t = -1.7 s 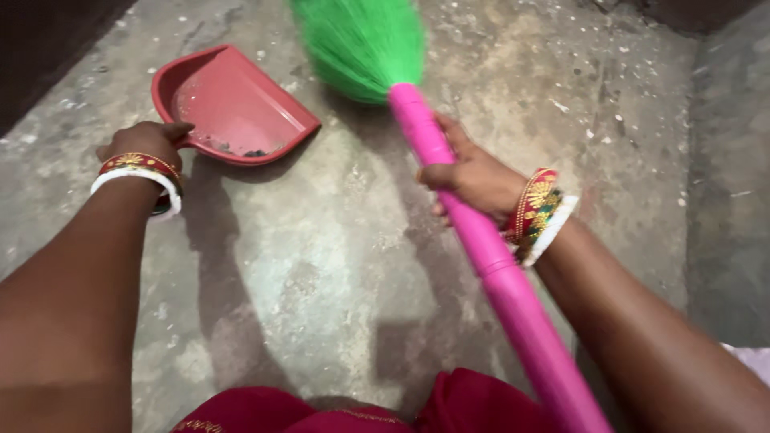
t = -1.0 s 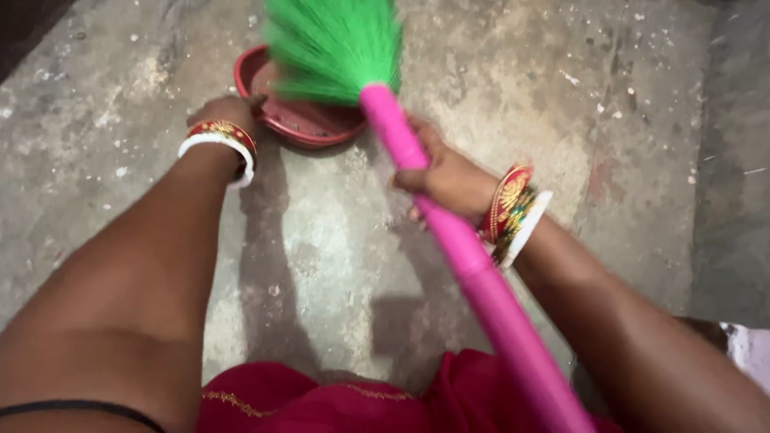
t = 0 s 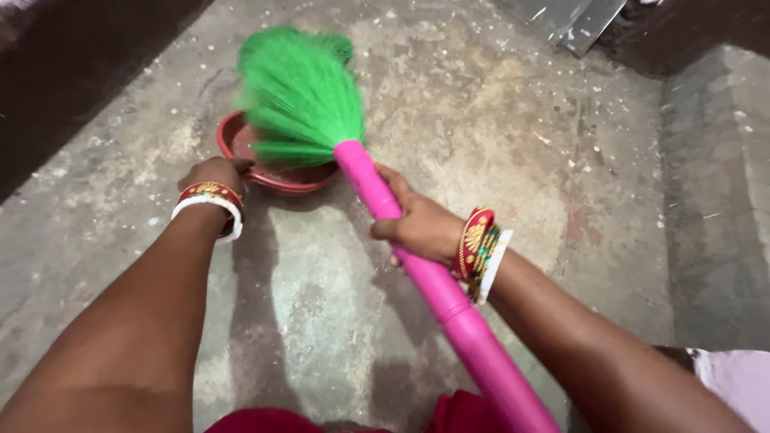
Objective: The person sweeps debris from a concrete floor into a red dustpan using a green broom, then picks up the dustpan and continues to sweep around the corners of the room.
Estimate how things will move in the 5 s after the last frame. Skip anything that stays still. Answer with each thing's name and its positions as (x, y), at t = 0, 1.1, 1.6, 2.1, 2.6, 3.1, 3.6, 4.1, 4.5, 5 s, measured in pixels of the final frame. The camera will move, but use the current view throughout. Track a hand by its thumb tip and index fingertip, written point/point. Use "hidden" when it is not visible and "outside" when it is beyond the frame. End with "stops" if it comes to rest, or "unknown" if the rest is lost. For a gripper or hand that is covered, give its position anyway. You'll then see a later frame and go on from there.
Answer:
red plastic dustpan: (277, 168) (272, 96) (280, 113) (276, 136) (251, 102) (295, 114) (296, 179) (310, 184) (317, 183) (317, 179)
green broom with pink handle: (361, 168) (423, 144) (372, 183) (419, 187) (412, 156) (418, 172) (424, 181) stops
left hand: (233, 180)/(249, 164) (230, 150)/(234, 123) (236, 160)/(247, 139) (213, 194)/(250, 165) (200, 171)/(240, 132) (232, 178)/(282, 146) (256, 218)/(284, 203) (297, 229)/(300, 210) (312, 212)/(299, 191) (308, 210)/(306, 195)
right hand: (373, 235)/(376, 166) (420, 186)/(430, 139) (373, 228)/(383, 176) (419, 229)/(432, 180) (411, 201)/(423, 149) (415, 212)/(428, 162) (418, 221)/(431, 174) stops

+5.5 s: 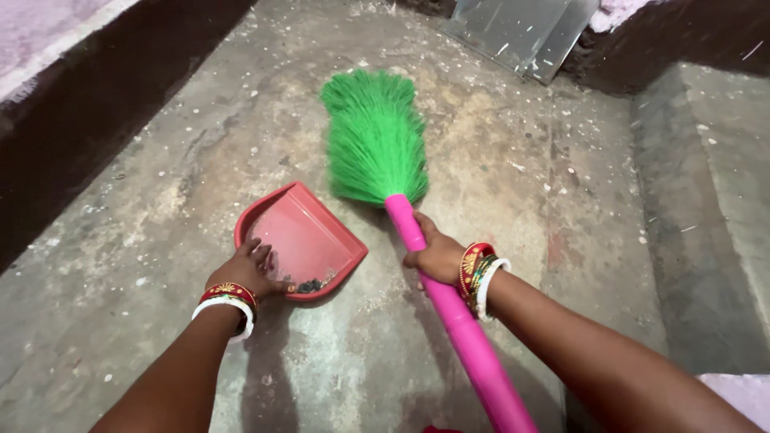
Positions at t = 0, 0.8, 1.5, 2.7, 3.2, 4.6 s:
red plastic dustpan: (298, 241) (290, 222) (276, 229) (254, 222) (246, 208) (244, 227)
green broom with pink handle: (407, 219) (409, 208) (401, 209) (415, 212) (388, 226) (385, 243)
left hand: (288, 290)/(266, 245) (278, 287)/(268, 243) (272, 282)/(253, 245) (260, 274)/(262, 242) (254, 260)/(252, 211) (258, 273)/(243, 218)
right hand: (407, 265)/(415, 209) (409, 254)/(419, 197) (400, 262)/(407, 196) (419, 260)/(423, 200) (392, 278)/(396, 214) (389, 288)/(395, 228)

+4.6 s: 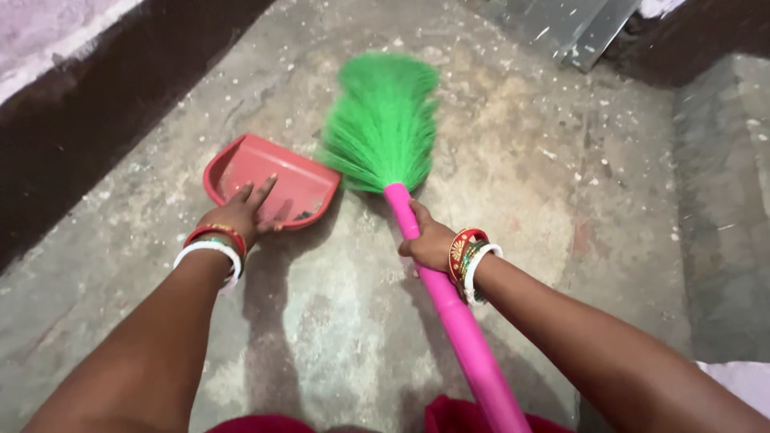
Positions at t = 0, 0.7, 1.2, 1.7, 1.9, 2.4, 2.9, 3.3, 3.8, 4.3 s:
red plastic dustpan: (272, 182) (282, 186) (289, 182) (278, 172) (269, 177) (242, 186) (242, 154) (227, 158) (206, 151) (218, 169)
green broom with pink handle: (404, 209) (433, 198) (432, 196) (469, 171) (451, 201) (449, 163) (401, 180) (422, 186) (356, 211) (371, 189)
left hand: (281, 226)/(271, 174) (287, 232)/(282, 185) (286, 219)/(284, 179) (277, 210)/(267, 166) (270, 212)/(258, 169) (243, 220)/(228, 188) (245, 194)/(233, 168) (233, 201)/(219, 178) (242, 194)/(226, 174) (234, 204)/(215, 179)
right hand: (403, 251)/(415, 197) (429, 237)/(443, 187) (433, 234)/(446, 184) (458, 208)/(473, 160) (445, 237)/(459, 187) (443, 205)/(460, 160) (411, 233)/(415, 180) (426, 235)/(432, 186) (377, 282)/(378, 214) (389, 253)/(390, 193)

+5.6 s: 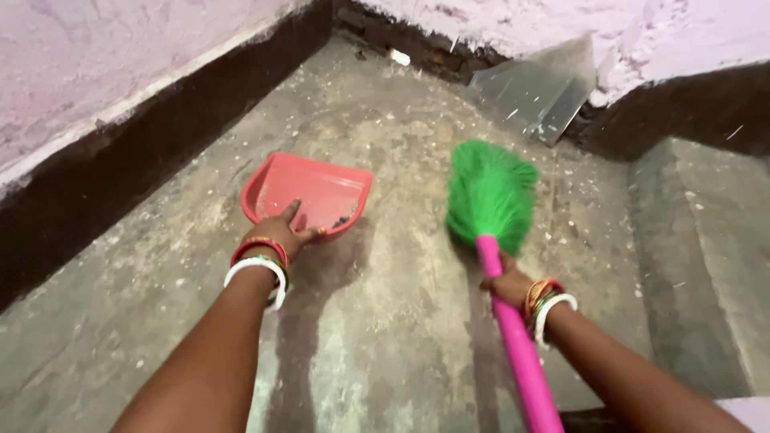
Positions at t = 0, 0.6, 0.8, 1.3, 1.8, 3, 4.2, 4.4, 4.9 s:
red plastic dustpan: (307, 195) (318, 203) (322, 203) (291, 202) (291, 199) (281, 197) (223, 201) (219, 200) (206, 178)
green broom with pink handle: (491, 255) (482, 236) (475, 255) (416, 227) (420, 244) (400, 237) (420, 241) (426, 265) (380, 251)
left hand: (321, 232)/(293, 198) (334, 239)/(304, 205) (337, 239)/(308, 203) (311, 238)/(278, 207) (312, 234)/(278, 203) (302, 230)/(267, 201) (254, 235)/(210, 208) (250, 235)/(206, 209) (241, 217)/(192, 189)
right hand: (482, 287)/(498, 246) (472, 271)/(489, 234) (464, 287)/(482, 248) (413, 263)/(425, 219) (418, 277)/(428, 235) (400, 277)/(407, 231) (421, 287)/(431, 237) (423, 306)/(432, 255) (384, 303)/(390, 244)

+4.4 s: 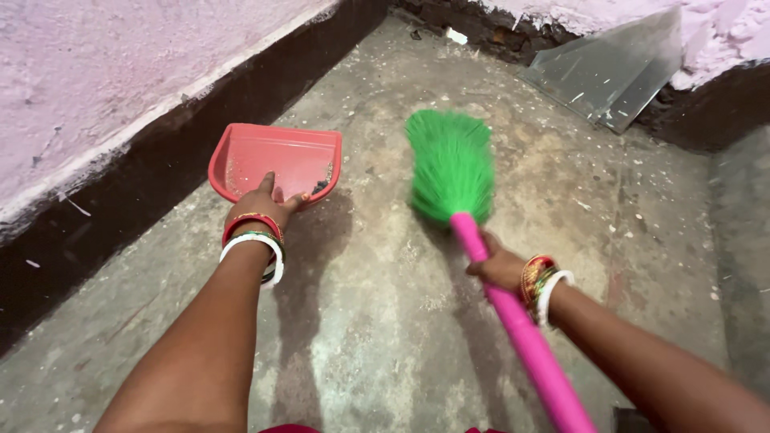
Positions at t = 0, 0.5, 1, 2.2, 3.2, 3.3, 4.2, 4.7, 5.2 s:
red plastic dustpan: (277, 164) (267, 141) (226, 176) (284, 155) (319, 176) (319, 182) (328, 146) (326, 104) (327, 114)
green broom with pink handle: (470, 235) (426, 217) (432, 252) (505, 193) (457, 207) (444, 212) (449, 176) (417, 177) (486, 182)
left hand: (304, 197)/(265, 172) (297, 179)/(254, 152) (261, 207)/(215, 187) (310, 186)/(273, 164) (335, 209)/(305, 181) (338, 215)/(306, 188) (351, 186)/(317, 163) (353, 144)/(312, 125) (353, 170)/(312, 141)
right hand: (466, 273)/(477, 226) (429, 266)/(436, 211) (433, 294)/(441, 241) (498, 231)/(514, 192) (451, 241)/(469, 203) (444, 247)/(456, 206) (450, 210)/(463, 179) (437, 227)/(437, 184) (476, 214)/(495, 187)

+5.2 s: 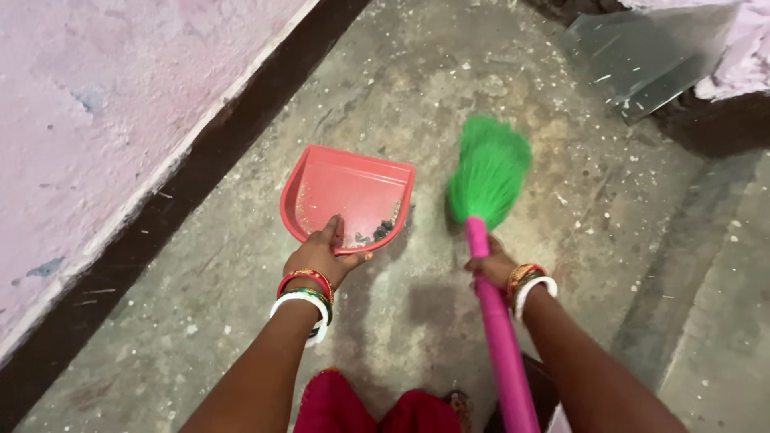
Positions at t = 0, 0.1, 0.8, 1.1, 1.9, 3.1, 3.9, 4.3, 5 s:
red plastic dustpan: (348, 198) (339, 209) (311, 221) (300, 231) (299, 227) (234, 307) (153, 404) (139, 400) outside
green broom with pink handle: (479, 237) (454, 267) (436, 253) (410, 280) (414, 258) (381, 317) (321, 345) (346, 295) (278, 354)
left hand: (370, 259)/(334, 217) (364, 269)/(326, 227) (348, 286)/(300, 242) (341, 298)/(291, 256) (339, 297)/(287, 252) (290, 373)/(228, 332) outside/(162, 431) outside/(149, 426) outside
right hand: (467, 271)/(486, 236) (450, 303)/(464, 261) (454, 318)/(464, 268) (432, 347)/(437, 297) (427, 308)/(432, 264) (435, 374)/(419, 320) (383, 387)/(356, 337) (409, 337)/(383, 293) (336, 390)/(311, 344)

